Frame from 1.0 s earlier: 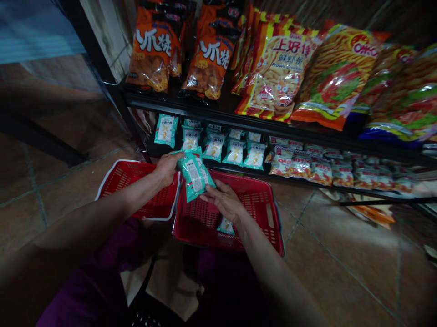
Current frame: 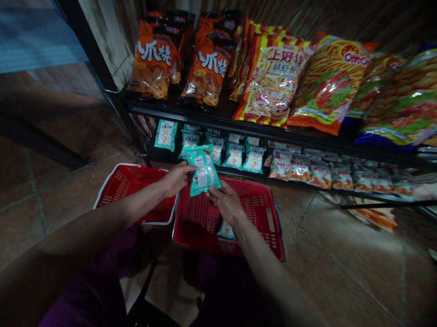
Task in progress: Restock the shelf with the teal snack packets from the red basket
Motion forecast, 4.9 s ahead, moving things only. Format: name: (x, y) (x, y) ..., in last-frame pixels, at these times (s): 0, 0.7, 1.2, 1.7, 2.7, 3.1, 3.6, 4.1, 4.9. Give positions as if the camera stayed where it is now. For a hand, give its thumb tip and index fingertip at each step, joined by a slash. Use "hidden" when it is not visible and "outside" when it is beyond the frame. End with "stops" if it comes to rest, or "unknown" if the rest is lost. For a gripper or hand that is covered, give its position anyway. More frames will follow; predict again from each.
teal snack packet: (202, 170) (201, 169) (201, 168) (203, 170) (203, 169) (204, 171) (210, 178) (210, 179) (211, 181)
left hand: (199, 168)/(198, 166) (200, 172)/(201, 165) (200, 171)/(201, 164) (204, 173)/(204, 166) (204, 188)/(204, 169) (202, 191)/(206, 170) (204, 198)/(210, 177) (205, 200)/(212, 183) (201, 201)/(210, 186)
right hand: (209, 186)/(211, 180) (210, 185)/(211, 183) (211, 185)/(211, 182) (213, 184)/(214, 182) (214, 183)/(214, 180) (214, 180)/(213, 176) (219, 179)/(217, 178) (220, 179)/(220, 179) (223, 182)/(223, 173)

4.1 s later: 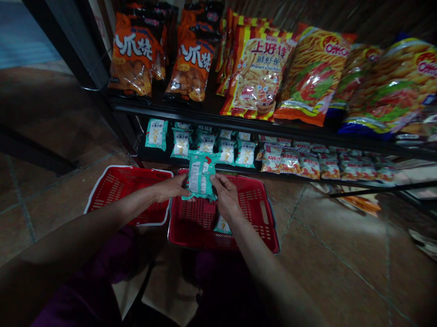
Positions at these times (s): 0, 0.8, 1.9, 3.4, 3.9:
teal snack packet: (201, 176) (202, 178) (205, 170) (158, 141) (153, 136)
left hand: (197, 197)/(203, 180) (193, 199)/(202, 184) (201, 188)/(203, 171) (153, 150)/(145, 140) (154, 148)/(147, 138)

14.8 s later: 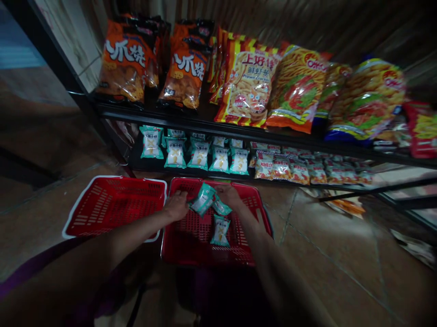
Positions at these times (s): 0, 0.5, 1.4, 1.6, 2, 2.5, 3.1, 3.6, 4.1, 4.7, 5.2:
teal snack packet: (203, 198) (206, 208) (199, 182) (200, 180) (197, 178) (192, 177) (186, 182) (182, 183) (180, 181) stops
left hand: (187, 204)/(187, 194) (193, 217)/(193, 217) (189, 197)/(189, 196) (188, 199)/(190, 196) (189, 201)/(191, 199) (189, 202)/(191, 203) (183, 181)/(184, 179) (181, 180)/(179, 179) (178, 178)/(177, 178) (179, 177)/(176, 173) (174, 174)/(173, 173)
right hand: (218, 193)/(212, 193) (223, 193)/(217, 192) (210, 193)/(206, 181) (208, 194)/(205, 180) (201, 200)/(203, 176) (196, 199)/(199, 176) (194, 203)/(194, 181) (192, 204)/(190, 182) (195, 194)/(197, 184) (195, 197)/(195, 187) (194, 198)/(194, 187)

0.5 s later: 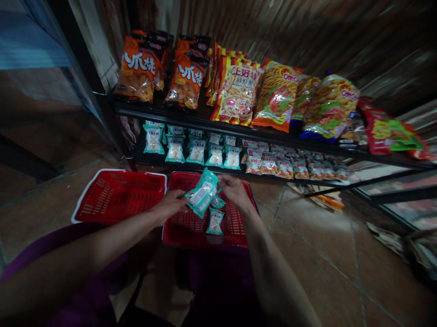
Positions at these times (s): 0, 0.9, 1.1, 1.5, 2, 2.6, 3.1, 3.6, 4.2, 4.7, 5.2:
teal snack packet: (203, 193) (198, 171) (198, 169) (196, 168) (192, 166) (187, 170) (184, 171) (182, 169) stops
left hand: (193, 199)/(193, 199) (190, 183)/(190, 182) (188, 184)/(190, 182) (190, 186)/(191, 185) (190, 186)/(191, 187) (185, 168)/(185, 168) (183, 167)/(181, 168) (180, 167)/(179, 167) (182, 165)/(179, 163) (178, 162)/(176, 163) (177, 162)/(176, 164)
right hand: (218, 181)/(213, 181) (207, 179)/(204, 171) (205, 180)/(203, 170) (199, 185)/(201, 167) (195, 183)/(197, 166) (194, 187)/(193, 170) (191, 188)/(190, 171) (195, 180)/(196, 173) (194, 182)/(194, 176) stops

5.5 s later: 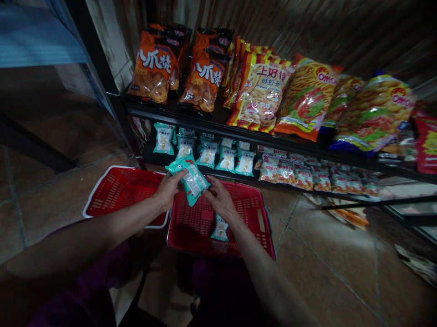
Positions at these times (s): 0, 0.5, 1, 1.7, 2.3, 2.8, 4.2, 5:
teal snack packet: (189, 178) (189, 179) (188, 179) (189, 182) (199, 177) (200, 178) (194, 184) (198, 182)
left hand: (188, 170)/(187, 169) (189, 171)/(188, 170) (188, 171)/(188, 171) (192, 175)/(190, 172) (191, 174)/(192, 174) (188, 171)/(187, 167) (182, 163)/(179, 164) (189, 170)/(187, 170)

